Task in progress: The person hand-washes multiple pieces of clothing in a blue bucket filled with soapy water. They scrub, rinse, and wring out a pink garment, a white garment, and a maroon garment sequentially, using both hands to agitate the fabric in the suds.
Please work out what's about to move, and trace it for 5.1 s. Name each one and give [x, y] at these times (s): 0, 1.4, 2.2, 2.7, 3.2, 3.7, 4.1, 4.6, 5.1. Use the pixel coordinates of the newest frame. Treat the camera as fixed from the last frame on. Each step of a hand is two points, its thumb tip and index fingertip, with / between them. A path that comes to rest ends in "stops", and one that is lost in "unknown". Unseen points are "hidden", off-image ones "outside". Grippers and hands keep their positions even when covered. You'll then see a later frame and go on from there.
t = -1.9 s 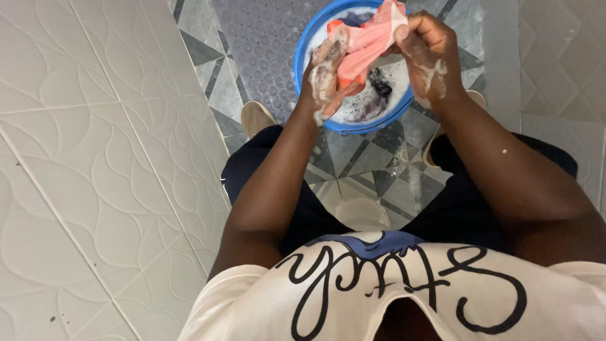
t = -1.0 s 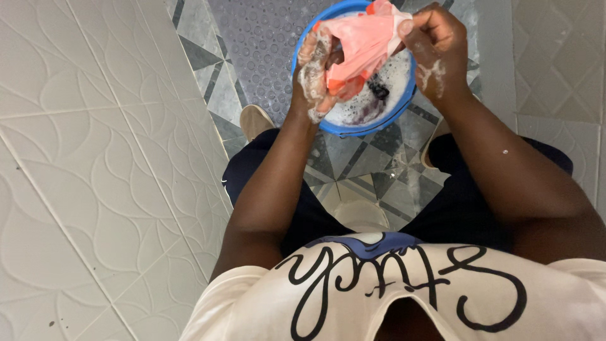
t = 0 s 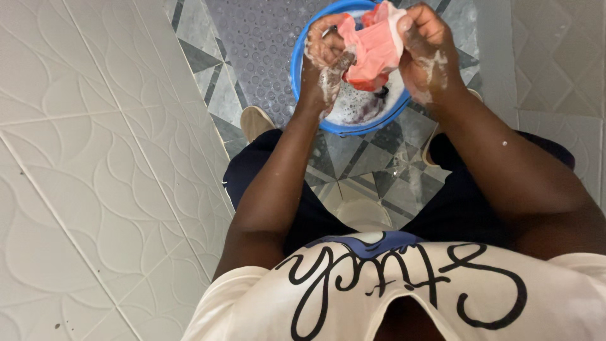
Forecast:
pink and white garment: [373, 47] [377, 44] [378, 37] [368, 45] [356, 61] [371, 68] [377, 55] [382, 48] [372, 54]
left hand: [358, 52]/[342, 17] [322, 35]/[335, 30] [318, 41]/[318, 25] [307, 27]/[322, 31] [326, 25]/[336, 25] [357, 35]/[368, 27] [349, 37]/[357, 28] [344, 46]/[361, 39] [322, 46]/[343, 34]
right hand: [410, 23]/[400, 25] [436, 6]/[419, 12] [413, 24]/outside [412, 15]/outside [328, 85]/[336, 81] [354, 44]/[361, 37] [390, 27]/[381, 27] [404, 37]/[390, 14] [397, 49]/[400, 40]

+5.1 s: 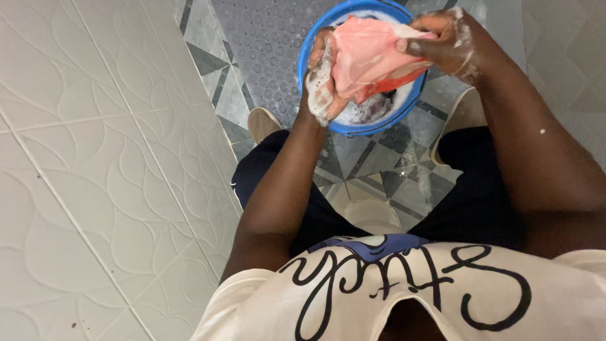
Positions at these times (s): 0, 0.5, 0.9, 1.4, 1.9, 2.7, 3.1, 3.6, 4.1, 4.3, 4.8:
pink and white garment: [375, 55] [366, 54] [368, 76] [352, 70] [361, 69] [366, 58] [361, 48] [372, 51] [375, 50] [379, 49] [372, 51]
left hand: [325, 48]/[346, 36] [311, 41]/[337, 27] [355, 45]/[374, 42] [335, 36]/[351, 32] [349, 40]/[369, 37] [343, 70]/[353, 43] [346, 50]/[348, 21] [318, 35]/[334, 28] [332, 47]/[345, 42] [336, 56]/[342, 42] [328, 50]/[319, 53]
right hand: [401, 49]/[404, 40] [422, 25]/[417, 45] [365, 62]/[365, 53] [345, 82]/[344, 75] [363, 48]/[361, 44] [417, 4]/[407, 11] [406, 64]/[381, 52] [421, 22]/[417, 27] [405, 38]/outside [411, 27]/[408, 9] [418, 37]/[414, 38]

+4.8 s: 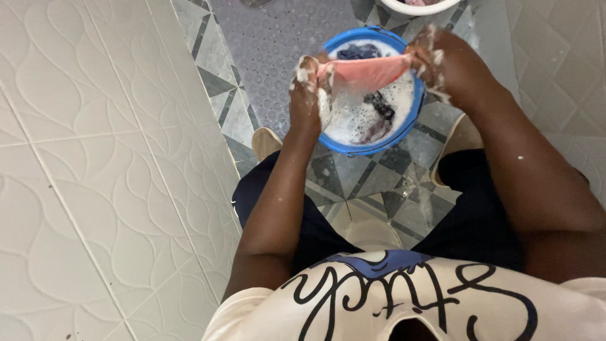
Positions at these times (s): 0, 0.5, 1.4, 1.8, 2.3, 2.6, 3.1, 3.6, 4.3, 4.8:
pink and white garment: [367, 73] [351, 87] [375, 71] [377, 65] [357, 69] [365, 84] [364, 84] [356, 87] [354, 87] [353, 91]
left hand: [326, 72]/[318, 75] [342, 68]/[354, 70] [340, 35]/[360, 29] [349, 82]/[372, 85] [351, 76]/[371, 74] [353, 79]/[370, 79] [346, 77]/[360, 73] [339, 84]/[349, 74] [342, 78]/[340, 65] [313, 63]/[297, 51]
right hand: [410, 61]/[406, 62] [345, 102]/[349, 96] [368, 101]/[385, 91] [387, 54]/[378, 42] [352, 114]/[359, 95] [352, 88]/[359, 76] [383, 67]/[383, 66] [372, 96]/[374, 83] [380, 101]/[393, 98] [404, 120]/[409, 97]

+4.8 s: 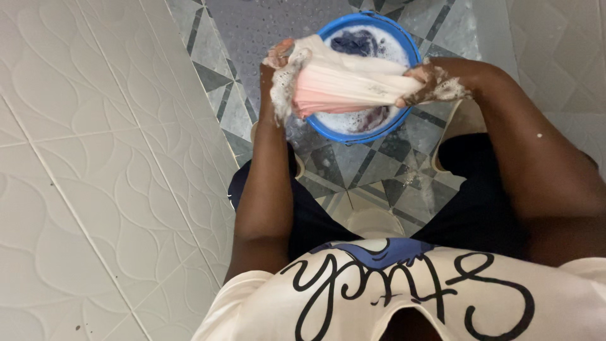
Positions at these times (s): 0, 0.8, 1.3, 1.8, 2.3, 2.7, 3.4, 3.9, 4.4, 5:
pink and white garment: [347, 81] [394, 48] [389, 52] [360, 50] [363, 66] [341, 64] [347, 71] [342, 67] [340, 77] [361, 60]
left hand: [304, 54]/[288, 43] [351, 71]/[367, 86] [330, 48]/[343, 43] [316, 43]/[324, 37] [292, 49]/[298, 40] [316, 60]/[322, 55] [355, 69]/[356, 62] [347, 63]/[341, 53] [329, 63]/[316, 49] [348, 67]/[336, 47]
right hand: [399, 108]/[405, 85] [404, 46]/[376, 33] [422, 33]/[396, 17] [412, 42]/[390, 36] [413, 48]/[423, 17] [386, 69]/[397, 55] [337, 100]/[339, 77] [328, 93]/[331, 72] [369, 77]/[369, 66] [388, 53]/[393, 50]

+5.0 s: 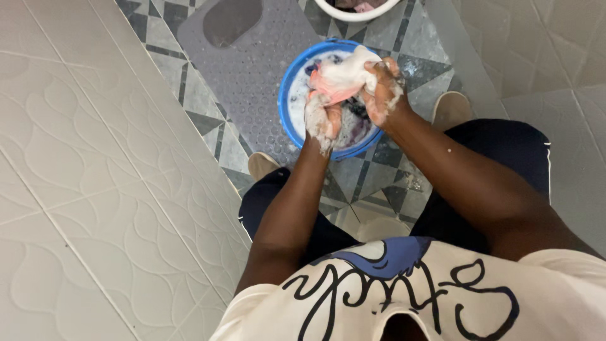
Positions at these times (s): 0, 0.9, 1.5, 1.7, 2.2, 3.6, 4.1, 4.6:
pink and white garment: [345, 76] [334, 84] [329, 82] [346, 86] [303, 88] [337, 68] [310, 74] [313, 78]
left hand: [334, 84]/[320, 68] [346, 82]/[336, 68] [341, 76]/[332, 63] [350, 83]/[347, 65] [301, 76]/[295, 57] [316, 82]/[351, 93] [267, 76]/[300, 64] [278, 73]/[305, 65]
right hand: [369, 65]/[373, 61] [335, 87]/[339, 74] [327, 104]/[327, 89] [359, 59]/[360, 46] [344, 105]/[337, 102] [346, 67]/[344, 56] [335, 100]/[333, 77] [333, 103]/[328, 85]

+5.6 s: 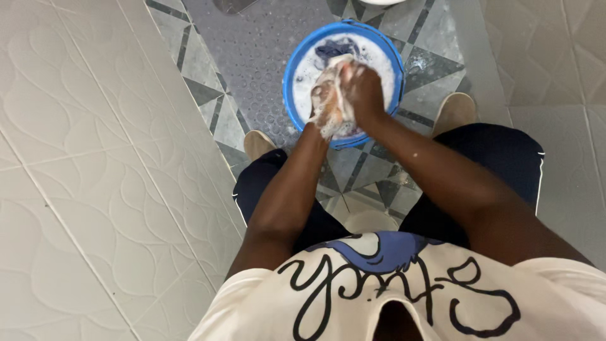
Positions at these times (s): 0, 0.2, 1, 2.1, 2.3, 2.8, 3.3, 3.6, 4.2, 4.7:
pink and white garment: [339, 78] [335, 70] [351, 59] [356, 81] [351, 52] [337, 68] [341, 74] [337, 78] [351, 76] [355, 82]
left hand: [330, 72]/[339, 69] [324, 68]/[338, 63] [319, 73]/[323, 68] [351, 74]/[354, 68] [341, 85]/[335, 83] [308, 60]/[327, 51] [304, 62]/[316, 55] [318, 62]/[331, 56] [338, 60]/[349, 58] [345, 63]/[358, 60]
right hand: [339, 74]/[346, 82] [349, 62]/[356, 72] [377, 48]/[373, 38] [360, 57]/[365, 56] [356, 53]/[363, 53] [359, 82]/[349, 86] [377, 44]/[398, 21] [327, 120]/[331, 103] [333, 99]/[346, 95] [370, 52]/[383, 64]

